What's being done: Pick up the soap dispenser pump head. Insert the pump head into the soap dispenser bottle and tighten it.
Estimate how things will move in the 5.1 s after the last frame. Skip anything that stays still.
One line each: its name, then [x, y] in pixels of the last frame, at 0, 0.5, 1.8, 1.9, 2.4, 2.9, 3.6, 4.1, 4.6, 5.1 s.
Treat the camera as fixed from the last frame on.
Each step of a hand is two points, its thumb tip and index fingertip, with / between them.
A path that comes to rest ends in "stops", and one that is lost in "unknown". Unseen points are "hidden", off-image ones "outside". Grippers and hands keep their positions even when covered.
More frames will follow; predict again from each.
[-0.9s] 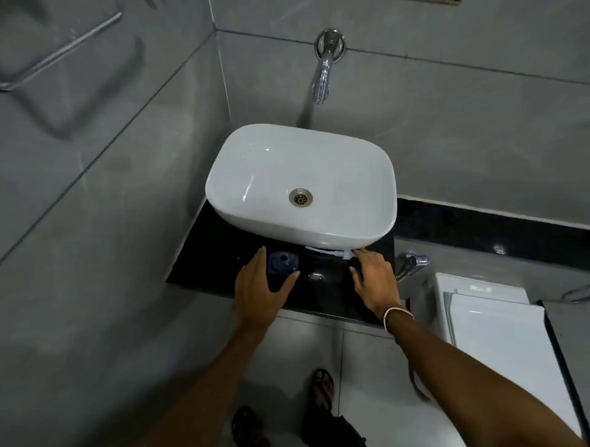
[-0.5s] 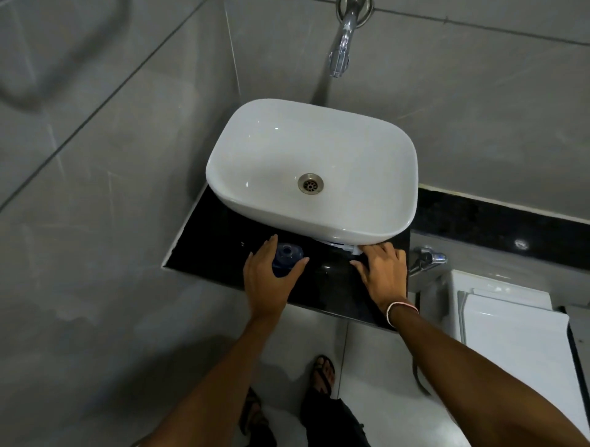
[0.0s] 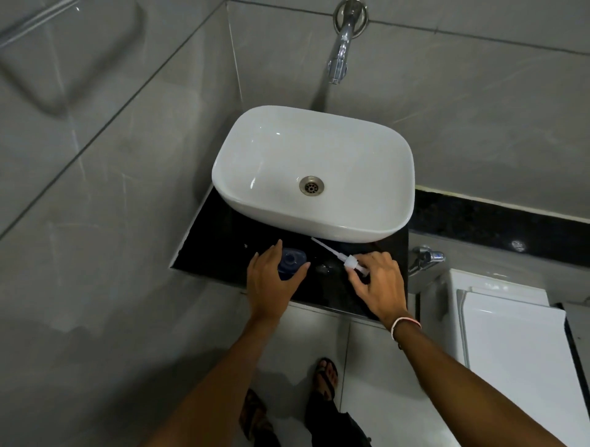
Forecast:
white soap pump head with tube: [350, 263] [333, 241] [291, 246] stops
right hand: [351, 267]/[356, 260] [334, 247]/[330, 243] [290, 263]/[291, 231] [285, 261]/[289, 230] [284, 262]/[294, 222] [282, 257]/[290, 231] [288, 256]/[291, 224] [290, 253]/[295, 236] [285, 259]/[290, 237] [295, 260]/[288, 225]

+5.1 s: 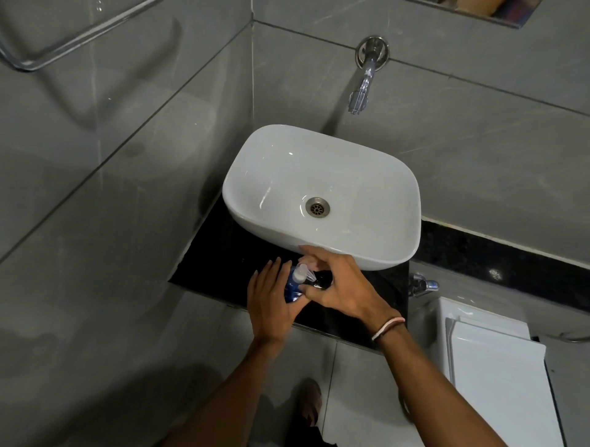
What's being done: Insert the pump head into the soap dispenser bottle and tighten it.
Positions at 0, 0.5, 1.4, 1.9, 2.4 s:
white soap pump head with tube: [302, 274] [302, 273] [301, 273] [300, 275] [265, 263]
blue soap dispenser bottle: [295, 288] [296, 287] [295, 287] [293, 288] [261, 276]
left hand: [308, 292]/[285, 266] [313, 292]/[284, 269] [311, 295]/[288, 267] [307, 297]/[289, 266] [278, 278]/[260, 259]
right hand: [305, 286]/[299, 250] [305, 282]/[294, 263] [301, 285]/[305, 269] [300, 285]/[296, 262] [264, 271]/[264, 250]

